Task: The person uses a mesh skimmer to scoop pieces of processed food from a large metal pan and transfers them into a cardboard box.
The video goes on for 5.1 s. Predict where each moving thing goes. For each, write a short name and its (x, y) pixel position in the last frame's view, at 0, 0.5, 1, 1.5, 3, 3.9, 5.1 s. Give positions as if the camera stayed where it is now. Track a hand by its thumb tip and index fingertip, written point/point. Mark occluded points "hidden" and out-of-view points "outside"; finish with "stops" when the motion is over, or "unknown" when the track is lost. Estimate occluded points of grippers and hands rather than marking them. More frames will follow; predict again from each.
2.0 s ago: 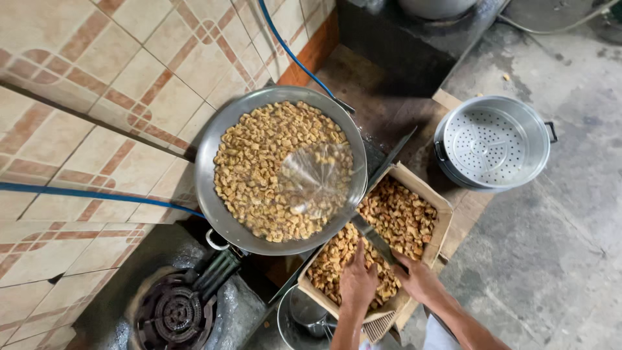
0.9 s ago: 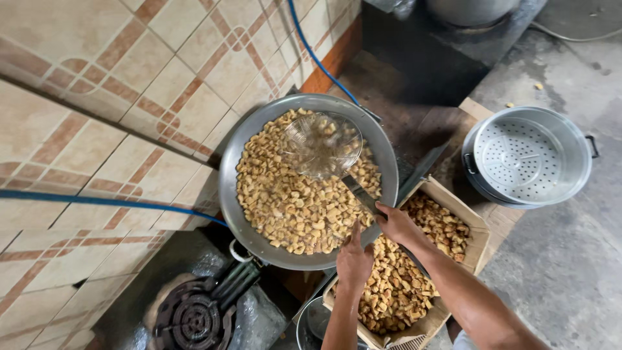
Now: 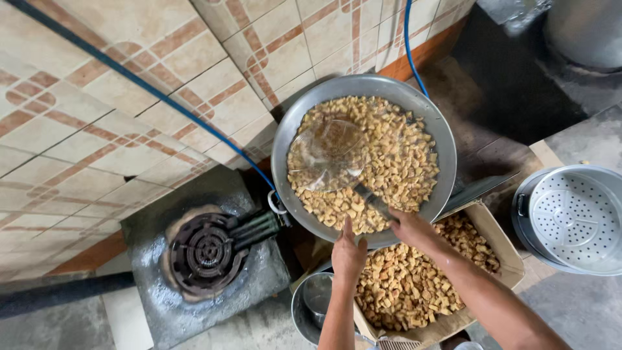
long-handled wire mesh skimmer: (335, 161) (332, 181) (355, 194) (383, 200) (439, 183) (415, 155) (336, 163)
left hand: (364, 239)/(344, 215) (369, 259)/(342, 240) (420, 284)/(386, 263) (466, 281)/(425, 264) (480, 275)/(457, 244) (429, 241)/(417, 210) (366, 245)/(349, 218)
right hand: (391, 226)/(387, 213) (403, 236)/(400, 218) (437, 235)/(428, 216) (489, 235)/(476, 218) (502, 271)/(498, 252) (447, 239)/(447, 226) (397, 230)/(396, 217)

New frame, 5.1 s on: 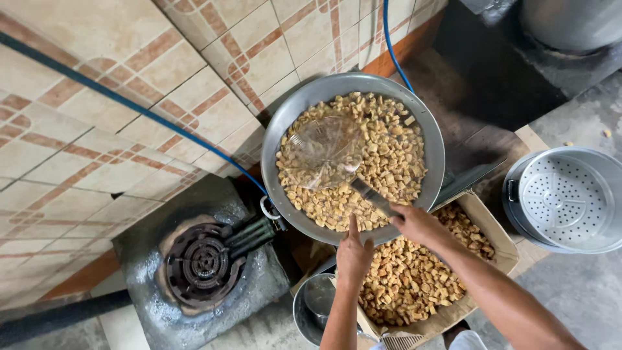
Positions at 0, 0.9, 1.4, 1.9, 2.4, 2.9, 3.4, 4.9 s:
long-handled wire mesh skimmer: (330, 158) (359, 197) (396, 188) (409, 185) (419, 172) (397, 156) (364, 145) (342, 183)
left hand: (367, 238)/(348, 213) (418, 263)/(387, 247) (449, 263)/(430, 248) (488, 251)/(455, 232) (498, 261)/(468, 233) (442, 253)/(419, 226) (388, 233)/(371, 205) (410, 270)/(382, 246)
right hand: (397, 221)/(395, 208) (460, 238)/(448, 219) (495, 223)/(479, 205) (507, 230)/(493, 211) (497, 243)/(491, 222) (458, 221)/(457, 206) (413, 206)/(415, 192) (419, 225)/(413, 207)

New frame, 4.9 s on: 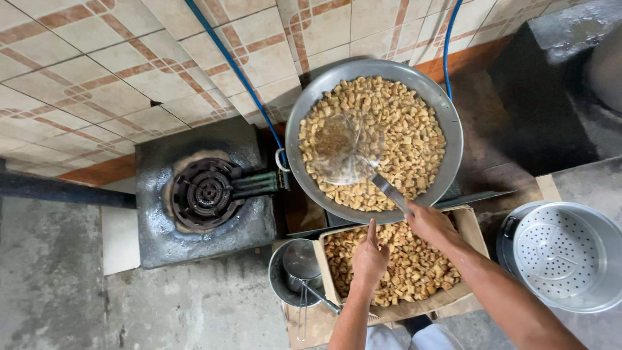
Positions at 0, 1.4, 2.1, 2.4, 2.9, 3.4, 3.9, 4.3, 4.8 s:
long-handled wire mesh skimmer: (353, 156) (412, 181) (423, 146) (407, 144) (387, 132) (354, 136) (339, 151) (355, 166) (383, 172)
left hand: (386, 247)/(368, 220) (461, 259)/(441, 231) (421, 255)/(407, 224) (403, 235)/(398, 203) (376, 221)/(370, 190) (361, 221)/(353, 193) (357, 234)/(344, 205) (371, 253)/(353, 222) (409, 260)/(386, 230)
right hand: (408, 215)/(409, 198) (482, 249)/(476, 230) (450, 232)/(458, 218) (430, 224)/(437, 213) (410, 205)/(417, 194) (385, 207)/(390, 197) (389, 221)/(392, 208) (413, 226)/(412, 206) (454, 234)/(448, 215)

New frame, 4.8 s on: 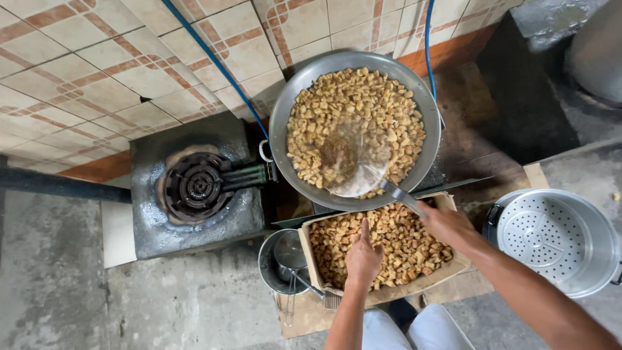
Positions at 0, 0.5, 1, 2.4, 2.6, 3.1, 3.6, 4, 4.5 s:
long-handled wire mesh skimmer: (361, 162) (383, 168) (398, 158) (333, 118) (323, 123) (332, 140) (350, 155) (370, 161) (394, 164)
left hand: (381, 245)/(360, 217) (405, 244)/(388, 215) (409, 238)/(396, 206) (333, 200)/(322, 171) (328, 207)/(317, 181) (355, 231)/(339, 201) (379, 240)/(358, 210) (404, 240)/(381, 210) (411, 237)/(394, 207)
right hand: (427, 221)/(423, 203) (455, 227)/(450, 209) (447, 229)/(452, 214) (366, 185)/(371, 175) (365, 184)/(369, 174) (386, 196)/(388, 180) (415, 206)/(413, 188) (440, 203)/(435, 188) (470, 225)/(467, 206)

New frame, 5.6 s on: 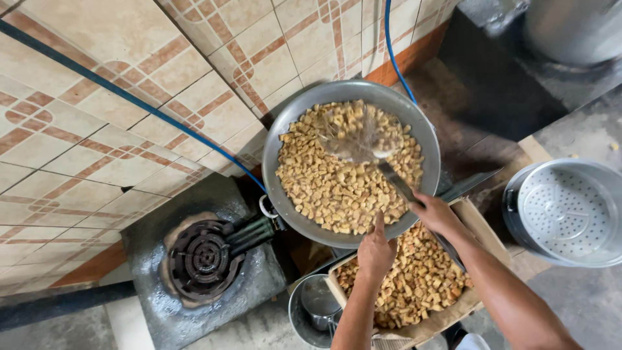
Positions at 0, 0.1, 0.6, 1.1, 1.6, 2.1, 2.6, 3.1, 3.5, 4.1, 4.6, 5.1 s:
long-handled wire mesh skimmer: (366, 142) (354, 139) (329, 160) (328, 179) (355, 192) (383, 191) (408, 187) (415, 170) (404, 167) (371, 142) (338, 149) (331, 151)
left hand: (392, 241)/(374, 211) (387, 240)/(369, 209) (364, 248)/(349, 223) (374, 268)/(351, 238) (413, 267)/(383, 238) (438, 265)/(411, 237) (475, 260)/(442, 229) (467, 261)/(445, 230) (438, 260)/(418, 230) (397, 239)/(382, 212) (375, 238)/(356, 216) (363, 252)/(342, 226)
right hand: (412, 207)/(416, 195) (398, 203)/(403, 190) (383, 217)/(384, 205) (397, 228)/(397, 212) (444, 231)/(437, 212) (490, 220)/(475, 201) (506, 252)/(500, 229) (473, 257)/(474, 242) (452, 255)/(452, 239) (404, 213)/(406, 203) (382, 212)/(382, 200) (383, 206)/(381, 195)

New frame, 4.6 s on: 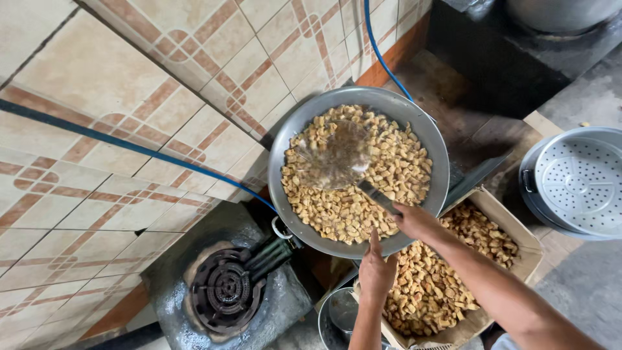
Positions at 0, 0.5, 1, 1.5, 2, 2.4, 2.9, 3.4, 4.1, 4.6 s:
long-handled wire mesh skimmer: (340, 161) (334, 165) (328, 188) (337, 199) (365, 202) (393, 206) (393, 202) (408, 190) (427, 165) (425, 149)
left hand: (393, 248)/(370, 227) (383, 263)/(357, 240) (377, 269)/(354, 243) (400, 265)/(367, 243) (409, 268)/(367, 267) (460, 270)/(411, 272) (490, 244)/(436, 245) (504, 230)/(450, 230) (531, 193)/(476, 203) (526, 180)/(474, 189)
right hand: (396, 219)/(393, 206) (396, 214)/(391, 201) (407, 237)/(401, 217) (417, 251)/(407, 229) (462, 239)/(448, 217) (522, 215)/(497, 196) (512, 206)/(490, 190) (517, 191)/(493, 176) (540, 140)/(515, 130) (538, 140)/(518, 128)

